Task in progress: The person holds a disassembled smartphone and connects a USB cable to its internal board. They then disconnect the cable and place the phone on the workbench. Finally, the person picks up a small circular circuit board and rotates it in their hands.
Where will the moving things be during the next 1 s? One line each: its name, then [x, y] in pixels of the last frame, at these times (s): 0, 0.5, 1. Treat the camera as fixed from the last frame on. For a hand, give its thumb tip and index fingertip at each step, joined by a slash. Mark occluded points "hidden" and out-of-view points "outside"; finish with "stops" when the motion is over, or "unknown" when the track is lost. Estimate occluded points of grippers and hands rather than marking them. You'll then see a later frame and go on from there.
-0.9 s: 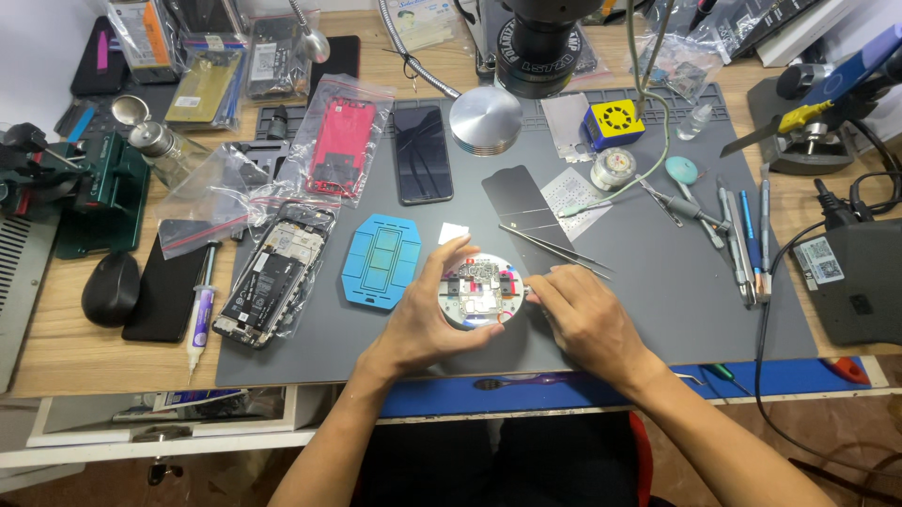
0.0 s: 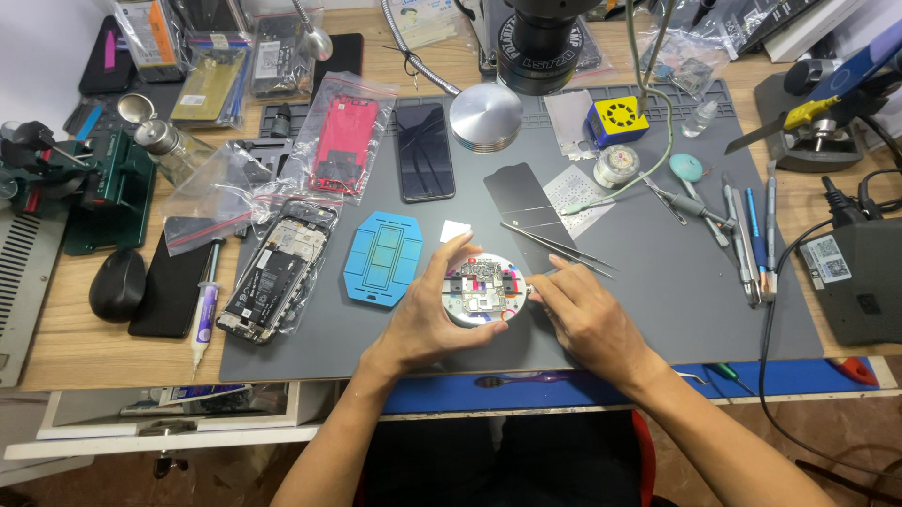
left hand: [504, 342]/[472, 240] [506, 343]/[474, 244] [512, 346]/[505, 263]
right hand: [533, 299]/[529, 287] [534, 300]/[530, 287] [648, 338]/[645, 337]

